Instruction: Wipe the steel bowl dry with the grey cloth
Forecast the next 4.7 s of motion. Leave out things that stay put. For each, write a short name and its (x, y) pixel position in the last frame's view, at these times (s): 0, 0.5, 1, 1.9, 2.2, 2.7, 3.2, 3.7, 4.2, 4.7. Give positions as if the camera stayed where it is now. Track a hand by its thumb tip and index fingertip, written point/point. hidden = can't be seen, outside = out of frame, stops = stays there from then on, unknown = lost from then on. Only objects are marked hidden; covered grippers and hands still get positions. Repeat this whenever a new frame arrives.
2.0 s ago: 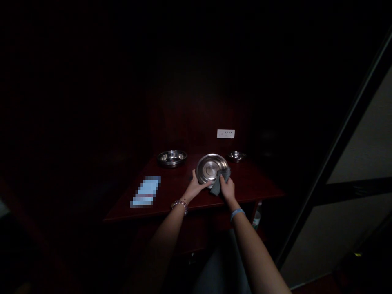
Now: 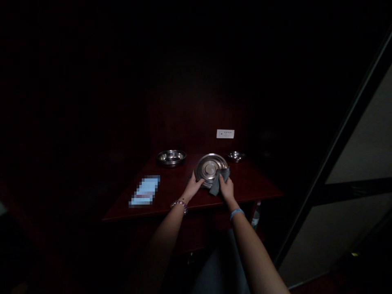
left hand: (204, 179)/(201, 167) (204, 176)/(203, 171) (206, 179)/(203, 171) (206, 182)/(206, 173) (207, 181)/(205, 173) (206, 180)/(205, 172) stops

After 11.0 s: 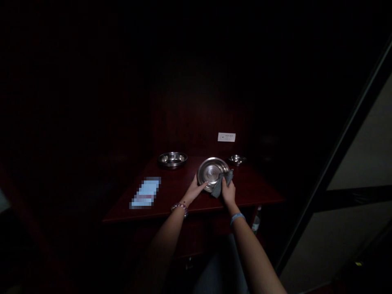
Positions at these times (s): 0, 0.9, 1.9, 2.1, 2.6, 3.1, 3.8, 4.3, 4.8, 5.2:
left hand: (208, 182)/(204, 170) (203, 181)/(204, 176) (204, 182)/(202, 170) (203, 181)/(203, 172) (204, 177)/(204, 173) (213, 185)/(209, 174) (210, 186)/(208, 180) stops

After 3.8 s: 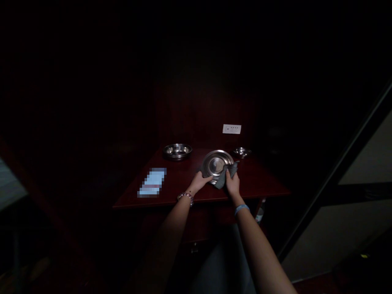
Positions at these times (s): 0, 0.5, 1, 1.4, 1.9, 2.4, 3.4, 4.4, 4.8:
left hand: (214, 178)/(212, 172) (213, 177)/(211, 172) (213, 177)/(212, 171) (213, 175)/(211, 170) (215, 175)/(206, 163) (207, 168)/(206, 164) (211, 171)/(209, 172) (214, 175)/(213, 175) (206, 167)/(206, 171)

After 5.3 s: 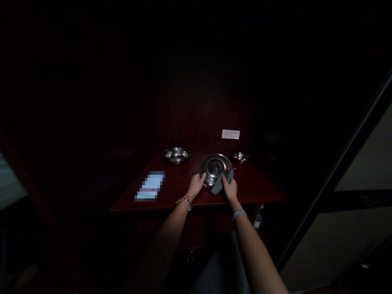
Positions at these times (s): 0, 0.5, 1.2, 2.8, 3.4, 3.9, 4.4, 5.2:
grey cloth: (222, 180) (221, 180) (220, 180) (237, 170) (215, 172) stops
left hand: (208, 172)/(207, 179) (208, 173)/(207, 179) (210, 178)/(209, 171) (205, 172)/(207, 174) (204, 169)/(207, 171) (206, 169)/(210, 172) (205, 169)/(209, 177) (206, 170)/(210, 171)

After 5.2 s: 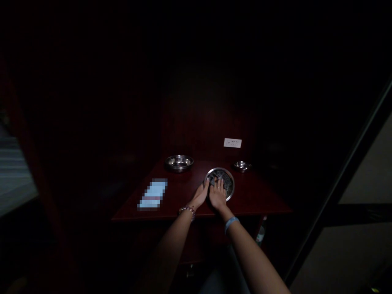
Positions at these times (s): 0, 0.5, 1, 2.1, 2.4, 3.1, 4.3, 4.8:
grey cloth: (219, 180) (214, 187) (224, 186) (219, 191) (219, 193) (221, 190) (223, 192) (217, 191)
right hand: (212, 187)/(214, 179) (210, 197)/(207, 191) (226, 198)/(221, 189) (213, 201)/(212, 195) (216, 205)/(214, 198) (217, 202)/(215, 196) (219, 206)/(216, 198) (212, 204)/(211, 192)

